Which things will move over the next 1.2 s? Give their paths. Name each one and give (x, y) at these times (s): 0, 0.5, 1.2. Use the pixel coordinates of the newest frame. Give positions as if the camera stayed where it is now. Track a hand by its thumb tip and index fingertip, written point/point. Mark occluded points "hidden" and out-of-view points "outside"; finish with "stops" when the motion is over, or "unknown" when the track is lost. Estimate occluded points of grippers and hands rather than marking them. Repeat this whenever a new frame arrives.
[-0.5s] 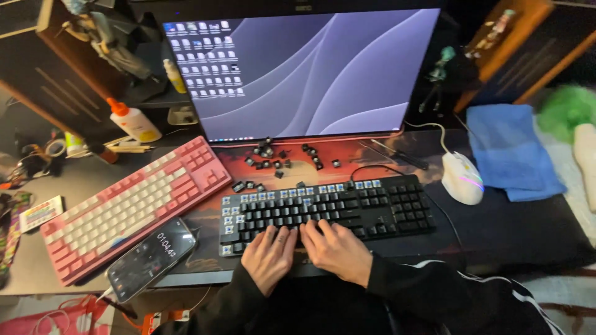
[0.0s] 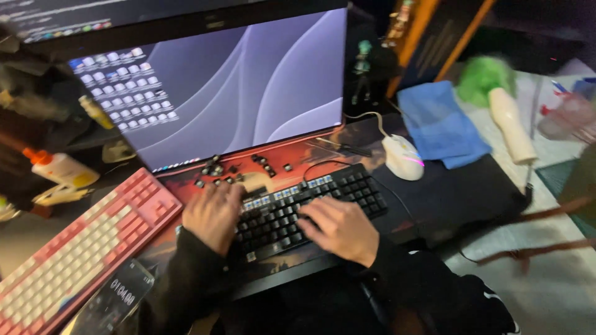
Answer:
black spacebar keycap: (244, 195) (234, 169) (234, 169)
left hand: (237, 193)/(238, 193) (241, 187)/(236, 192) (262, 254)/(256, 229)
right hand: (296, 220)/(301, 213) (389, 196)/(387, 198) (403, 195)/(398, 193)

